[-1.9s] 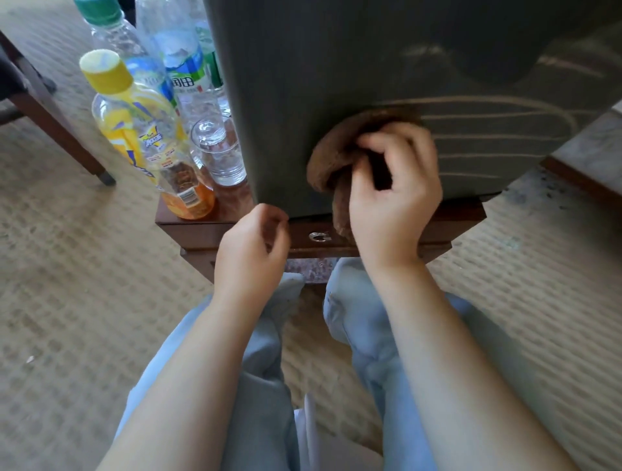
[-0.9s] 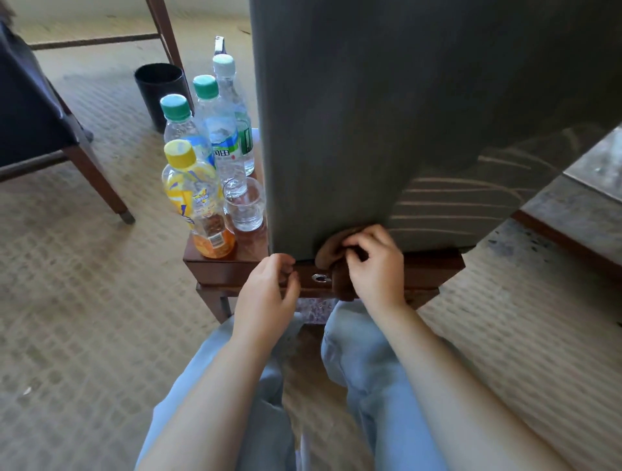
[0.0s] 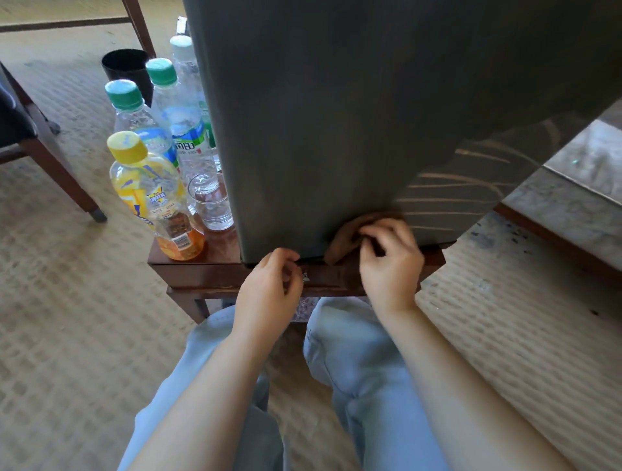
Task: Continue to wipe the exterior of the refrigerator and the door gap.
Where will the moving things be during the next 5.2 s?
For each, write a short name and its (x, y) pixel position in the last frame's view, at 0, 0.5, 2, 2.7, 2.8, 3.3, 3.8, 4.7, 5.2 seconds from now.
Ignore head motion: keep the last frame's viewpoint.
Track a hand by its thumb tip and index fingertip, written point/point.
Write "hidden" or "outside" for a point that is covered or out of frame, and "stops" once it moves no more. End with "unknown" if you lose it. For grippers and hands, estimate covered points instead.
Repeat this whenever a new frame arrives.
brown cleaning cloth: (350, 241) (355, 261) (391, 246) (397, 236) (458, 226) (414, 209) (466, 188) (419, 149) (537, 156)
left hand: (294, 268)/(295, 256) (305, 267)/(305, 254) (354, 268)/(356, 257) (353, 256)/(357, 246) (351, 256)/(357, 246) (353, 261)/(360, 258) (349, 259)/(355, 250) (332, 276)/(335, 265) (322, 264)/(326, 257)
right hand: (370, 238)/(360, 228) (375, 253)/(369, 245) (410, 249)/(416, 231) (417, 240)/(424, 218) (465, 232)/(482, 214) (382, 229)/(422, 199) (436, 217)/(471, 181) (383, 182)/(421, 135) (533, 162)/(563, 138)

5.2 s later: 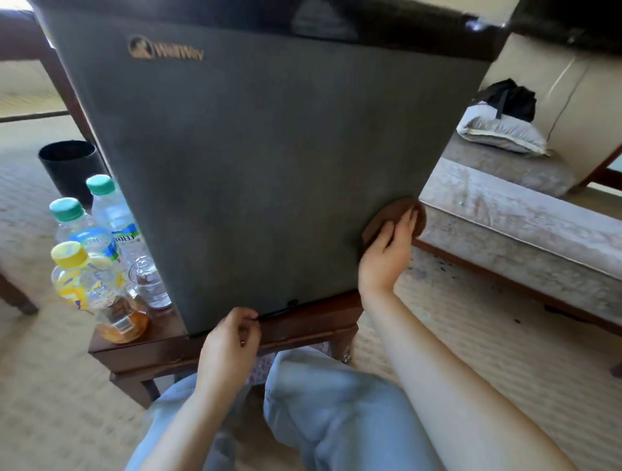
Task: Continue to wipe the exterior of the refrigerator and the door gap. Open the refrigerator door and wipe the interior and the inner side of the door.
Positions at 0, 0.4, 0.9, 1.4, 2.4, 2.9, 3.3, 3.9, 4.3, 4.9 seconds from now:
brown cleaning cloth: (394, 218) (210, 53) (442, 43) outside hidden outside outside outside outside outside
mini fridge door: (277, 165) (277, 165) (277, 165) (311, 203) (385, 371) (441, 348) (480, 359) (529, 301) (518, 264) (510, 241)
left hand: (252, 324)/(255, 317) (144, 230)/(151, 212) (44, 25)/outside outside unknown
right hand: (390, 223)/(406, 205) (207, 116)/(184, 33) (444, 47)/(441, 21) (126, 8)/outside unknown

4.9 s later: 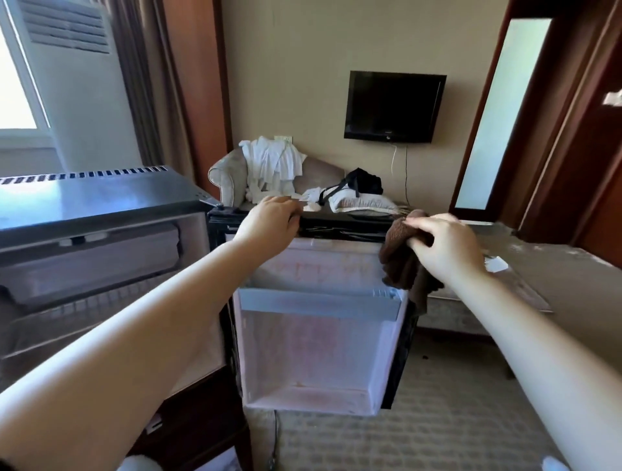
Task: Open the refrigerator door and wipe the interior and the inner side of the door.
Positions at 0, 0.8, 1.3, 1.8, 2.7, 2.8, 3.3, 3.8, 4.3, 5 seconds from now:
brown cleaning cloth: (403, 257) (299, 250) (407, 255) (299, 245) (379, 247) (390, 247) (370, 242) (327, 234) (301, 236) (287, 232)
mini fridge door: (321, 311) (320, 315) (315, 310) (311, 308) (310, 303) (310, 302) (311, 300) (312, 298) (305, 292) (303, 293)
left hand: (294, 212)/(299, 208) (282, 214)/(293, 215) (290, 203)/(293, 210) (270, 239)/(278, 224) (269, 241)/(276, 221) (270, 243)/(276, 221) (271, 243)/(278, 222) (232, 230)/(237, 206) (214, 240)/(228, 205) (206, 239)/(227, 207)
right hand: (412, 239)/(404, 221) (305, 231)/(295, 221) (419, 245)/(415, 222) (312, 233)/(301, 217) (387, 236)/(389, 219) (404, 235)/(398, 218) (377, 230)/(378, 212) (330, 226)/(330, 213) (312, 228)/(303, 213) (300, 212)/(300, 202)

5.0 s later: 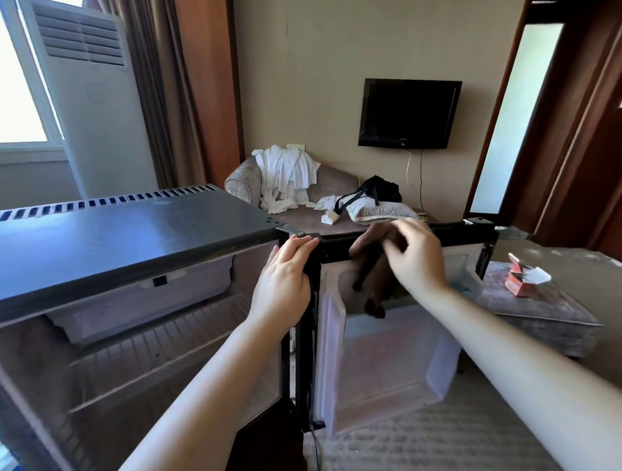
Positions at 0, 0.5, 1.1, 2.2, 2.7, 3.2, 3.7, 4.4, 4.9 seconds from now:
brown cleaning cloth: (374, 262) (348, 266) (313, 264) (304, 272) (356, 323) (322, 384) (317, 264) (326, 293) (325, 278)
mini fridge door: (391, 328) (392, 332) (404, 327) (385, 326) (394, 321) (394, 321) (400, 321) (389, 321) (391, 319)
left hand: (292, 274)/(313, 237) (291, 273)/(310, 239) (267, 301)/(277, 251) (239, 339)/(249, 311) (283, 329)/(290, 307) (310, 330)/(312, 326) (298, 261)/(311, 234) (291, 259)/(320, 236) (295, 257)/(320, 235)
right hand: (389, 240)/(387, 229) (357, 235)/(356, 229) (318, 264)/(304, 243) (322, 262)/(307, 244) (371, 312)/(349, 293) (326, 360)/(323, 342) (323, 277)/(323, 261) (306, 341)/(317, 298) (300, 309)/(321, 266)

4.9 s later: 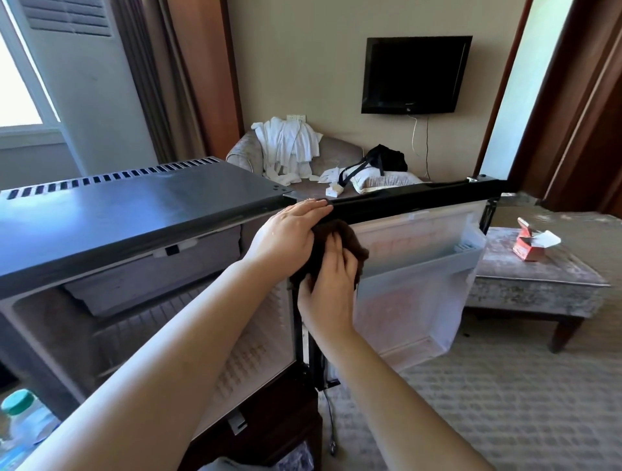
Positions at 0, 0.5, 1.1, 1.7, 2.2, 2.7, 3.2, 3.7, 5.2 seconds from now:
brown cleaning cloth: (335, 243) (323, 264) (315, 315) (317, 319) (311, 325) (313, 308) (318, 352) (316, 363) (327, 394)
mini fridge door: (400, 284) (402, 286) (404, 281) (405, 282) (403, 268) stops
left hand: (304, 223)/(329, 199) (305, 231)/(328, 203) (305, 234)/(328, 206) (305, 228)/(329, 205) (282, 293)/(286, 250) (276, 337)/(281, 309) (293, 352)/(303, 335) (286, 360)/(291, 345) (308, 365)/(307, 353)
right hand: (311, 274)/(331, 231) (312, 297)/(322, 259) (315, 340)/(324, 305) (315, 344)/(324, 309) (318, 328)/(325, 296) (314, 323)/(327, 284) (306, 381)/(323, 344) (313, 383)/(325, 351) (325, 399)/(332, 386)

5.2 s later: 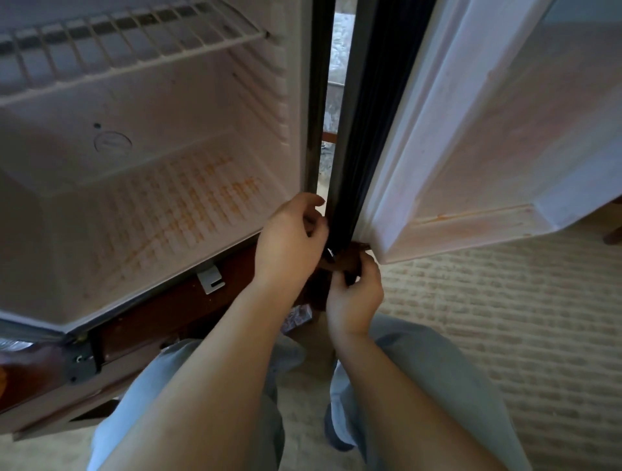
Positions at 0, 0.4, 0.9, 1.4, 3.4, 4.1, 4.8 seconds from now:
brown cleaning cloth: (345, 258) (332, 264) (343, 261) (345, 254) (404, 261) (380, 280) (460, 301)
mini fridge door: (496, 87) (496, 87) (496, 87) (496, 87) (430, 112) (464, 146) (475, 148)
left hand: (324, 215)/(324, 195) (321, 216)/(327, 206) (323, 216)/(328, 207) (319, 220)/(323, 209) (411, 227)/(358, 188) (377, 251)/(359, 214) (373, 252)/(361, 216)
right hand: (341, 264)/(354, 249) (336, 271)/(338, 254) (346, 267)/(353, 257) (348, 269)/(346, 256) (381, 280)/(377, 263) (349, 295)/(352, 259) (490, 298)/(484, 286)

